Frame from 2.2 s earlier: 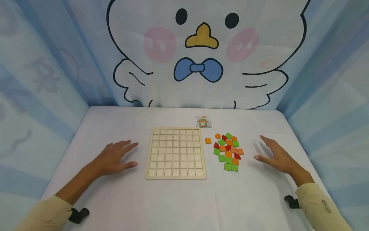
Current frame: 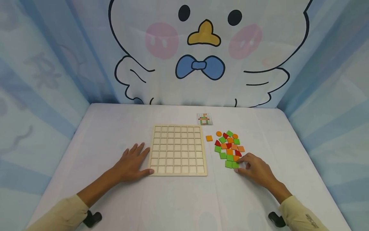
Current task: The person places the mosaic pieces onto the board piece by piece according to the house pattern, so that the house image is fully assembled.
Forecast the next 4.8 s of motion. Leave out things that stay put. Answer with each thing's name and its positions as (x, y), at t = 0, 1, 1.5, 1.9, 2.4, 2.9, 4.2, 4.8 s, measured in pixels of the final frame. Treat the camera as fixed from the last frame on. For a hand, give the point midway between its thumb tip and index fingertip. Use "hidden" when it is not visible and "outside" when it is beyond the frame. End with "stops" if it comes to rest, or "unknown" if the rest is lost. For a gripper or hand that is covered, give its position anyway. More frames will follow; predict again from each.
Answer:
green square tile: (235, 165) (236, 165) (234, 167) (234, 168) (231, 163) (218, 159) (184, 162) (171, 164)
right hand: (236, 166) (236, 165) (235, 166) (232, 169) (230, 164) (218, 160) (184, 163) (172, 165)

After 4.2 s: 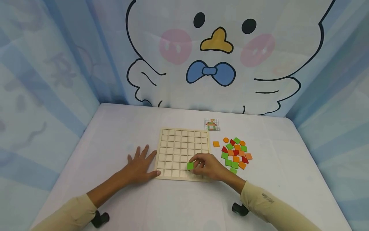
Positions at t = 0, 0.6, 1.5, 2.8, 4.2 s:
green square tile: (190, 166) (178, 168) (168, 172) stops
right hand: (191, 167) (179, 169) (171, 172) (171, 173) (219, 168)

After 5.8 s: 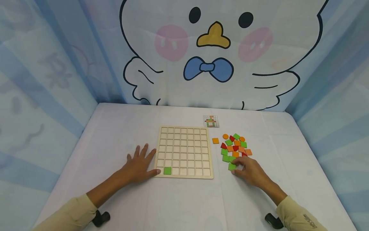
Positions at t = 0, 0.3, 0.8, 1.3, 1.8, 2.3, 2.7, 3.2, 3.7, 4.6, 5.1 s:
green square tile: (232, 167) (232, 167) (232, 167) (229, 166) (218, 165) (208, 164) (200, 163) (190, 163) (180, 163) (170, 163) (169, 163)
right hand: (232, 167) (232, 167) (230, 167) (226, 166) (217, 165) (209, 164) (201, 163) (191, 163) (181, 164) (172, 163) (171, 163)

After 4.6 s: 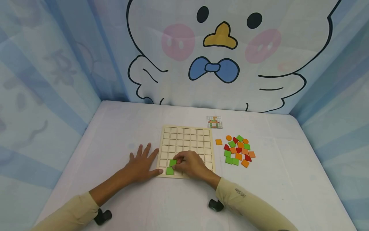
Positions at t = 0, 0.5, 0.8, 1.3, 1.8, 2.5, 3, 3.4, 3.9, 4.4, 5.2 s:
right hand: (174, 164) (174, 163) (173, 163) (173, 163) (180, 160) (212, 162) (228, 163) (232, 161) stops

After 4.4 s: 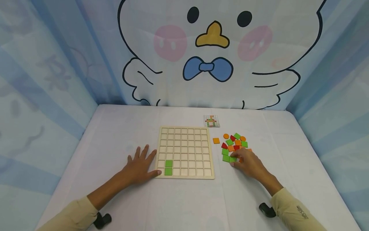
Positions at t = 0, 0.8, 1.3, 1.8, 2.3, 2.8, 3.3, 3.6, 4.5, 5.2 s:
green square tile: (233, 160) (232, 161) (232, 162) (225, 162) (210, 160) (198, 160) (186, 158) (179, 156) (171, 157) (169, 157)
right hand: (231, 160) (231, 161) (231, 161) (224, 161) (210, 161) (198, 160) (187, 159) (180, 158) (171, 157) (172, 156)

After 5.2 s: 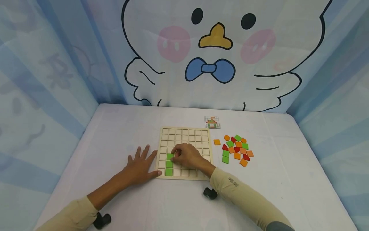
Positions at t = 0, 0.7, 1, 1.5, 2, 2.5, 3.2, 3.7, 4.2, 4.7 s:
right hand: (173, 157) (173, 157) (175, 154) (189, 154) (215, 158) (239, 163) (245, 164) stops

